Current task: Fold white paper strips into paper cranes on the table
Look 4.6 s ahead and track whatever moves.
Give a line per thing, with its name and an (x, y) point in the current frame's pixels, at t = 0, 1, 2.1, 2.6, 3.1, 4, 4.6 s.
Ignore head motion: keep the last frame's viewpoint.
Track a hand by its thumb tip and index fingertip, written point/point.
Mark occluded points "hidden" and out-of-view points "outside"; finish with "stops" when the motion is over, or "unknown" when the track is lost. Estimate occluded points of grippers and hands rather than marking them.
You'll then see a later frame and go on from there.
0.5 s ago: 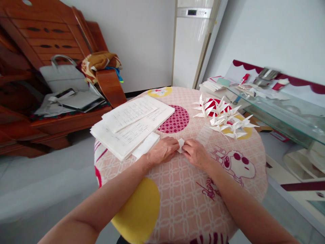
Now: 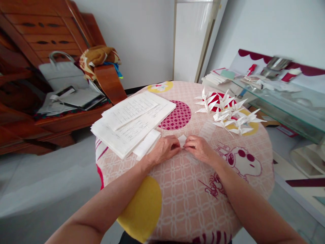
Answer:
left hand: (180, 148)/(179, 150) (177, 145)/(176, 149) (176, 146)/(175, 146) (174, 145)/(176, 144) (176, 146)/(184, 150) (177, 148)/(183, 151) (178, 145)/(179, 130)
right hand: (185, 147)/(183, 152) (186, 143)/(187, 148) (188, 144)/(188, 148) (188, 144)/(187, 148) (187, 144)/(186, 147) (193, 141)/(194, 146) (188, 146)/(194, 147)

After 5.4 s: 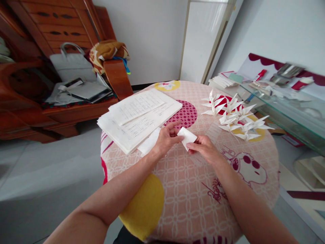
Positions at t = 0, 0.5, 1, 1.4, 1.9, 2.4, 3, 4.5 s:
small folded white paper: (187, 138) (190, 149) (188, 146) (187, 147) (188, 149) (190, 147) stops
left hand: (186, 139)/(182, 123) (190, 146)/(189, 129) (188, 139)/(187, 125) (187, 141)/(187, 128) (185, 143)/(191, 144) (188, 154)/(190, 153) (186, 146)/(187, 148) (187, 145)/(185, 146)
right hand: (186, 145)/(187, 146) (188, 144)/(189, 148) (188, 141)/(188, 145) (190, 145)/(192, 149) (194, 146)/(191, 146) (196, 149)/(190, 152) (197, 151)/(194, 158) (198, 151)/(192, 157)

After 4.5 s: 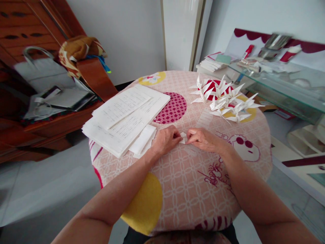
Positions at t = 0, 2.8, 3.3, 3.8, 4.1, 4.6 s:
left hand: (180, 137)/(178, 139) (174, 140)/(176, 138) (178, 140)/(177, 137) (166, 139)/(172, 137) (176, 138)/(180, 139) (178, 139)/(181, 132)
right hand: (192, 142)/(186, 148) (186, 146)/(185, 151) (187, 145)/(187, 152) (188, 146)/(188, 152) (187, 145)/(187, 151) (189, 138)/(188, 141)

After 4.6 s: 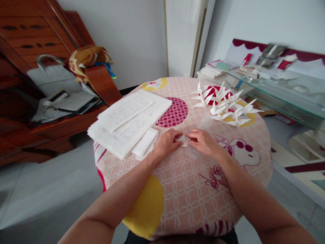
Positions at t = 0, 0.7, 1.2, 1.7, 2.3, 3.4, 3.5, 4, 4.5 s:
left hand: (180, 142)/(183, 135) (185, 139)/(178, 139) (190, 136)/(185, 140) (189, 137)/(185, 140) stops
right hand: (190, 141)/(189, 144) (187, 137)/(188, 140) (190, 134)/(193, 138) (189, 135)/(191, 139) (188, 135)/(191, 140) (198, 125)/(191, 134) (195, 128)/(192, 136) (189, 136)/(192, 140) (189, 135)/(192, 140)

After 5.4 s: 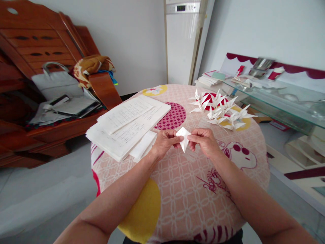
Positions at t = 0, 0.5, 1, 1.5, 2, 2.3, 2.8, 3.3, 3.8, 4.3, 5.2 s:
right hand: (187, 137)/(190, 143) (188, 135)/(191, 143) (185, 137)/(187, 145) (183, 142)/(186, 149) (181, 143)/(185, 151) (183, 142)/(184, 150) (182, 146)/(185, 152) (185, 137)/(182, 132) (184, 137)/(182, 130) (186, 136)/(183, 132) (186, 137)/(186, 135)

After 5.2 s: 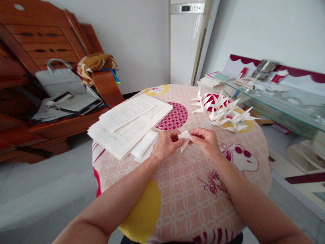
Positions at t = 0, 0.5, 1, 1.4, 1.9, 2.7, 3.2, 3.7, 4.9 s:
small folded white paper: (185, 139) (185, 142) (183, 145) (183, 145) (183, 145) (185, 142) (186, 143) (186, 141) (187, 146)
left hand: (185, 140)/(181, 143) (189, 139)/(184, 143) (186, 139)/(181, 143) (185, 140)/(183, 143) (183, 140)/(183, 141) (185, 135)/(181, 142) (187, 136)/(183, 143) (184, 130)/(182, 140) (187, 139)/(183, 142)
right hand: (188, 137)/(187, 136) (186, 138)/(186, 141) (187, 140)/(182, 137) (188, 140)/(182, 139) (191, 140)/(181, 140) (189, 134)/(188, 143) (188, 135)/(188, 144) (189, 133)/(190, 142) (188, 137)/(192, 146)

